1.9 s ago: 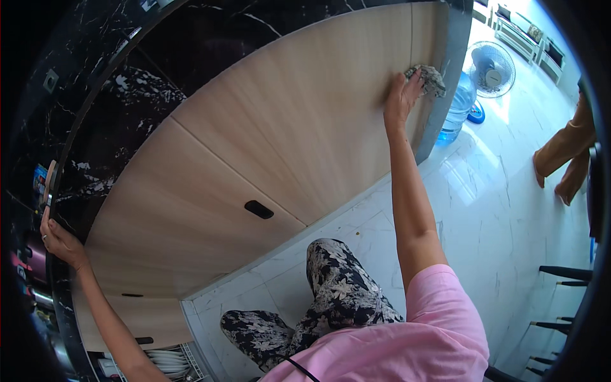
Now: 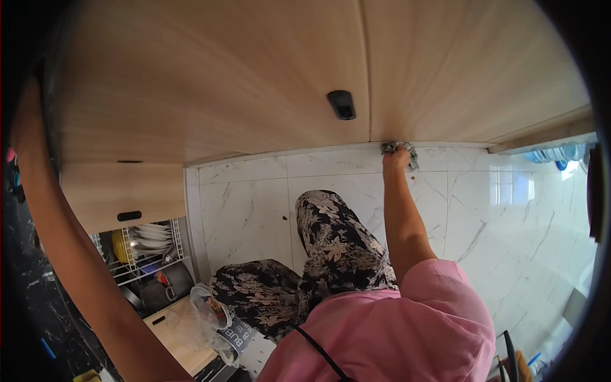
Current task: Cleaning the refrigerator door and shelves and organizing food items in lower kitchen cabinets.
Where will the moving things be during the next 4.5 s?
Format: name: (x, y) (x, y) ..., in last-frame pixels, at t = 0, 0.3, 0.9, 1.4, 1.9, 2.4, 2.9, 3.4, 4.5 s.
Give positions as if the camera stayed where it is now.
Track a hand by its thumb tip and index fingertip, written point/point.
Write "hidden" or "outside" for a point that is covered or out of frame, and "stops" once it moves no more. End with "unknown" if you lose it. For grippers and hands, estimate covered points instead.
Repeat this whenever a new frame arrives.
grey checked cloth: (401, 152) (303, 148) (303, 148) (247, 143) (384, 152) (327, 138) (273, 156) (234, 171) (235, 139)
light wood sliding cabinet door: (263, 81) (263, 81) (263, 81) (263, 81) (263, 81) (263, 81) (188, 87) (139, 123) (136, 126)
left hand: (36, 173)/(23, 163) (99, 169)/(67, 147) (255, 217)/(239, 197) (271, 219)/(262, 204) (247, 205)/(241, 192) (251, 197)/(241, 177) (231, 138)/(179, 124) (185, 139)/(150, 139) (205, 139)/(199, 130)
right hand: (395, 142)/(397, 138) (325, 145)/(324, 138) (316, 150)/(310, 147) (264, 149)/(257, 146) (376, 143)/(374, 117) (326, 132)/(352, 100) (276, 148)/(291, 111) (235, 161)/(230, 130) (226, 129)/(230, 112)

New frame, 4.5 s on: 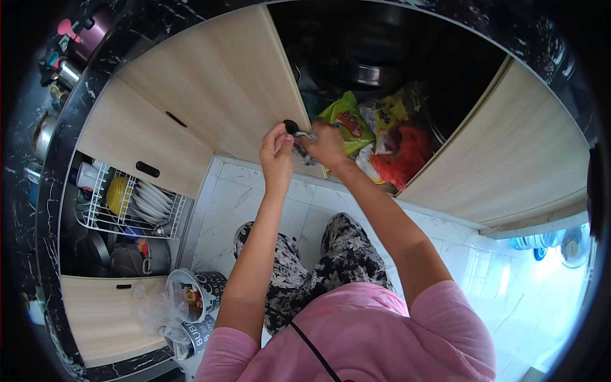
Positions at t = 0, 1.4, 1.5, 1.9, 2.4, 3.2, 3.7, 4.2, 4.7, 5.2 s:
grey checked cloth: (305, 149) (314, 181) (311, 178) (294, 187) (318, 185) (320, 196) (309, 189) (306, 166) (292, 170) (316, 176)
light wood sliding cabinet door: (234, 91) (192, 93) (194, 92) (203, 94) stops
yellow bag with blue lettering: (394, 109) (394, 109) (394, 109) (394, 109) (384, 96) (348, 150) (349, 160) (408, 110) (389, 112) (344, 126)
left hand: (284, 136)/(279, 127) (265, 117)/(219, 99) (268, 122)/(221, 110) (282, 163)/(295, 165) (312, 150)/(326, 155) (330, 162)/(337, 151) (328, 160)/(334, 148) (300, 127)/(312, 127) (288, 130)/(302, 131) (323, 138)/(322, 134)
right hand: (302, 137)/(310, 126) (314, 170)/(317, 150) (313, 168)/(317, 153) (354, 117)/(361, 104) (374, 120)/(371, 108) (354, 143)/(365, 121) (366, 156)/(361, 146) (410, 99)/(418, 93) (392, 105)/(398, 92) (361, 127)/(364, 103)

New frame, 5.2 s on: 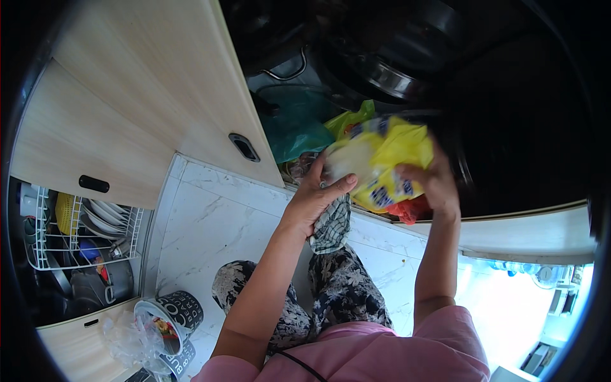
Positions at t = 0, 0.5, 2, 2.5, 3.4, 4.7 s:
grey checked cloth: (330, 223) (320, 214) (321, 218) (312, 211) (325, 238) (346, 212)
yellow bag with blue lettering: (380, 162) (456, 60) (429, 61) stops
teal plastic bag: (294, 122) (294, 122) (294, 122) (319, 143) (334, 195) (335, 173)
left hand: (349, 175)/(339, 160) (333, 164)/(331, 149) (309, 177)/(313, 176) (300, 162)/(309, 157) (327, 193)/(331, 189) (335, 177)/(342, 168)
right hand: (399, 166)/(405, 131) (465, 70)/(475, 62) (315, 132)/(317, 108) (364, 133)/(343, 114) (373, 210)/(375, 187) (420, 140)/(416, 135)

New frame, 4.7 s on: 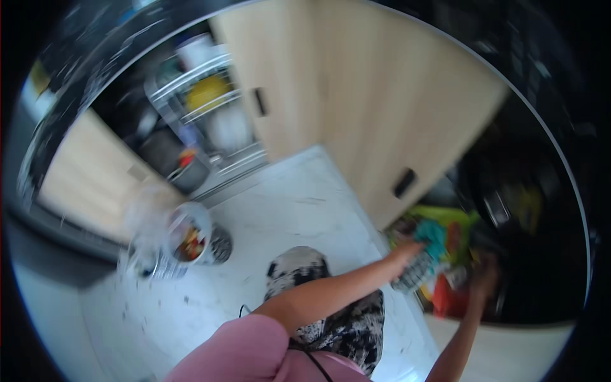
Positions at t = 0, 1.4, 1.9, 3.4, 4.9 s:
grey checked cloth: (413, 272) (331, 270) (352, 267) (368, 272) (356, 268)
teal plastic bag: (431, 239) (346, 232) (370, 234) (393, 243) (378, 236)
lime green dog food bag: (441, 234) (441, 234) (441, 234) (441, 234) (440, 212)
small red onion: hidden (465, 229) (507, 183) hidden hidden
left hand: (425, 242)/(432, 241) (329, 231)/(340, 240) (359, 229)/(368, 239) (385, 240)/(392, 245) (369, 232)/(379, 240)
right hand: (486, 259)/(486, 254) (456, 233)/(460, 223) (510, 180)/(517, 176) (460, 235)/(470, 230) (407, 232)/(404, 216)

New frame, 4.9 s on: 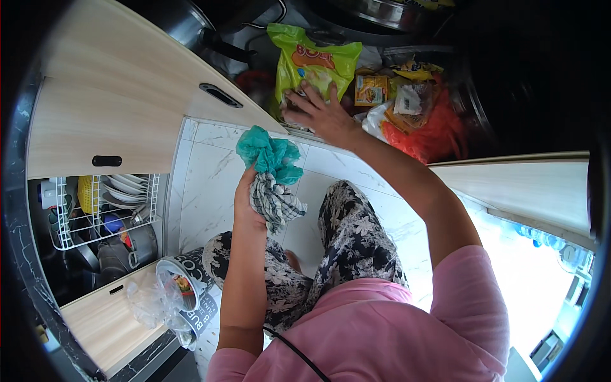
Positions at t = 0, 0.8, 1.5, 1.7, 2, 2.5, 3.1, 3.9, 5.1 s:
grey checked cloth: (275, 202) (275, 203) (276, 199) (276, 202) (278, 199) (280, 198) (293, 196) (303, 194) (257, 246)
teal plastic bag: (269, 154) (268, 155) (264, 150) (265, 151) (267, 151) (270, 152) (292, 148) (302, 145) (234, 193)
small orange-yellow box: (371, 90) (371, 90) (371, 90) (371, 90) (372, 90) (404, 72) (365, 84) (365, 84) hidden
left hand: (256, 160)/(272, 158) (253, 163)/(268, 160) (249, 157)/(264, 151) (250, 158)/(266, 151) (259, 154)/(270, 147) (261, 153)/(273, 147) (282, 150)/(293, 144) (293, 148)/(297, 135) (228, 212)/(224, 189)
right hand: (310, 116)/(287, 107) (329, 156)/(326, 140) (401, 126)/(401, 117) (379, 115)/(381, 104) (376, 85)/(381, 71) (409, 75)/(420, 68) (361, 133)/(361, 106) outside (271, 168)/(263, 128)

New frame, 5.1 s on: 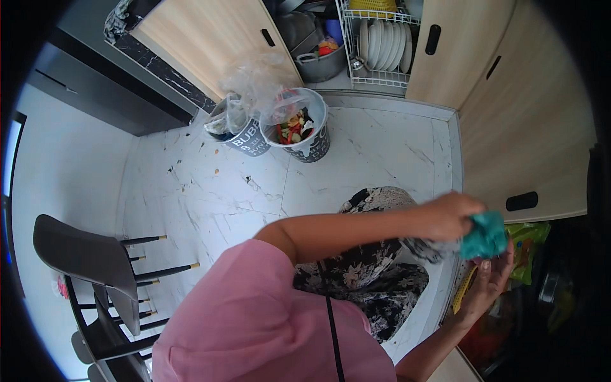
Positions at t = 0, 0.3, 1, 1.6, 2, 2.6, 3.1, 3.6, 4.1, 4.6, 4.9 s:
grey checked cloth: (428, 248) (283, 130) (277, 138) (358, 183) hidden hidden hidden hidden hidden hidden hidden
teal plastic bag: (483, 236) (303, 85) (304, 121) (284, 129) stops
crumpled clear plastic bag: (258, 84) (258, 84) (258, 84) (258, 84) (258, 84) (272, 79) (298, 112) (306, 123) (305, 129) (312, 131) (292, 126)
left hand: (462, 225)/(478, 219) (295, 97)/(302, 83) (304, 123)/(300, 105) (358, 119)/(376, 140) (256, 101)/(271, 110) (271, 91)/(251, 77) (286, 133)/(294, 123) (308, 139)/(314, 136) (234, 123)/(225, 111) (251, 135)/(252, 133) (234, 117)/(231, 113)
right hand: (493, 260)/(510, 244) (479, 251)/(495, 238) (444, 260)/(459, 239) (357, 199)/(363, 166) unknown

